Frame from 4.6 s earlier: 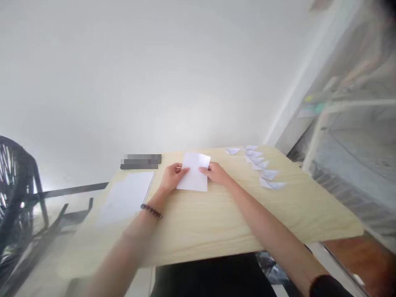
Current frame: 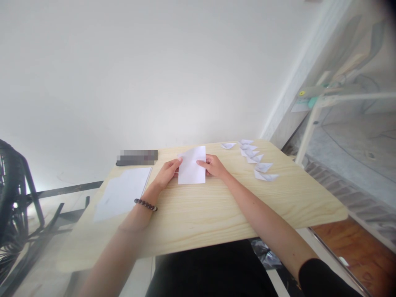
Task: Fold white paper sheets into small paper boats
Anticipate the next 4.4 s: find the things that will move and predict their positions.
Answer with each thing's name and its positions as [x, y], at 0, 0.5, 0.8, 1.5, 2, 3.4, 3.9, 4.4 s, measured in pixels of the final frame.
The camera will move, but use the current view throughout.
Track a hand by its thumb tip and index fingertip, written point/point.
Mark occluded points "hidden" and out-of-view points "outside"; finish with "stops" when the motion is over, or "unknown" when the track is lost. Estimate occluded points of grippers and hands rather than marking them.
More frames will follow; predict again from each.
left hand: [181, 159]/[188, 164] [186, 166]/[188, 165] [181, 162]/[185, 159] [183, 162]/[184, 162] stops
right hand: [198, 163]/[197, 164] [200, 165]/[194, 163] [201, 161]/[194, 156] [201, 160]/[194, 156] [197, 162]/[195, 163] stops

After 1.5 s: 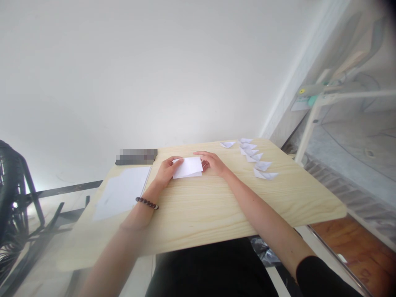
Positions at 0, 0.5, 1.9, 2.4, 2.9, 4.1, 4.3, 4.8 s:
white paper sheet: [188, 167] [189, 169] [188, 169] [189, 170] [190, 171] [192, 176] [192, 176] [188, 173]
left hand: [183, 161]/[184, 161] [184, 163]/[185, 161] [184, 161]/[185, 162] [184, 162]/[185, 163] [185, 162]/[185, 164] [190, 166]/[189, 167] [190, 166]/[189, 166] [185, 164]/[185, 165]
right hand: [201, 159]/[193, 155] [196, 161]/[194, 162] [196, 162]/[194, 162] [197, 162]/[195, 163] [197, 163]/[195, 164] [194, 166]/[193, 169] [195, 166]/[195, 169] [200, 164]/[199, 168]

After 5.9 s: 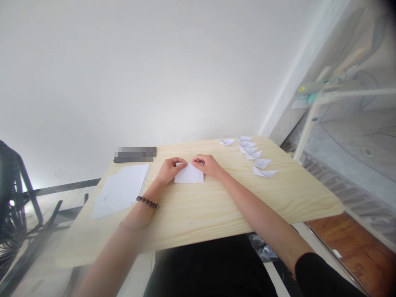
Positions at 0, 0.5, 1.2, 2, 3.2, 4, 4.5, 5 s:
right hand: [194, 164]/[192, 165] [192, 165]/[190, 166] [197, 160]/[194, 162] [196, 163]/[193, 165] [199, 164]/[197, 166] [196, 161]/[195, 164] [201, 156]/[200, 159] [199, 161]/[196, 164]

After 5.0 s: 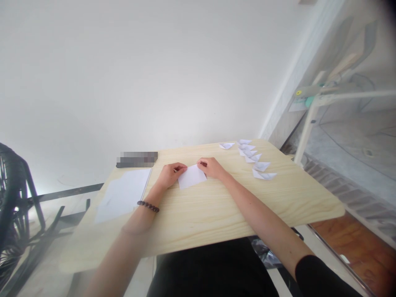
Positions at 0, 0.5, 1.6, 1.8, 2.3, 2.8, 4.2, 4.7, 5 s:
right hand: [200, 165]/[197, 168] [196, 168]/[195, 165] [202, 170]/[192, 170] [202, 170]/[192, 169] [200, 169]/[192, 170] [202, 168]/[195, 171] [201, 170]/[200, 172] [196, 168]/[196, 171] [195, 172]/[194, 174]

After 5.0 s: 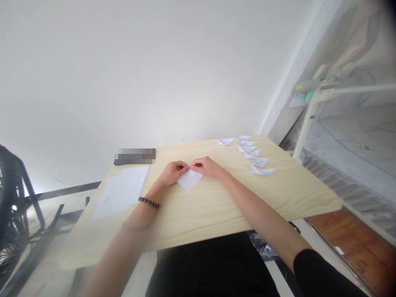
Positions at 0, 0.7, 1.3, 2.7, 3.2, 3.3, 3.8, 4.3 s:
right hand: [194, 168]/[193, 171] [194, 167]/[193, 170] [198, 167]/[199, 170] [196, 166]/[201, 170] [200, 166]/[203, 171] [200, 165]/[203, 170] [200, 164]/[201, 170] [197, 164]/[200, 169]

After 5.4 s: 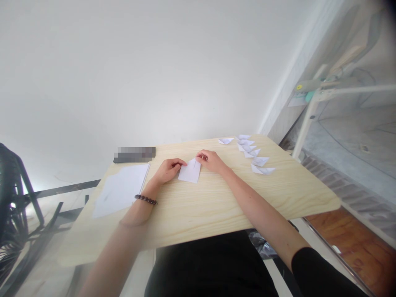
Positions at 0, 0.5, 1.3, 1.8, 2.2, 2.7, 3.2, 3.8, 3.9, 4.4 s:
white paper sheet: [190, 171] [189, 161] [190, 157] [189, 158] stops
left hand: [181, 166]/[186, 166] [181, 164]/[184, 163] [186, 170]/[190, 163] [190, 165]/[188, 167] [188, 165]/[187, 168] [188, 167]/[190, 167] [188, 168]/[194, 163] [187, 169]/[194, 167] stops
right hand: [198, 159]/[197, 159] [193, 170]/[190, 163] [197, 158]/[196, 161] [197, 160]/[195, 161] [197, 160]/[196, 159] [196, 160]/[196, 159] [196, 158]/[200, 159] [199, 162]/[200, 163] stops

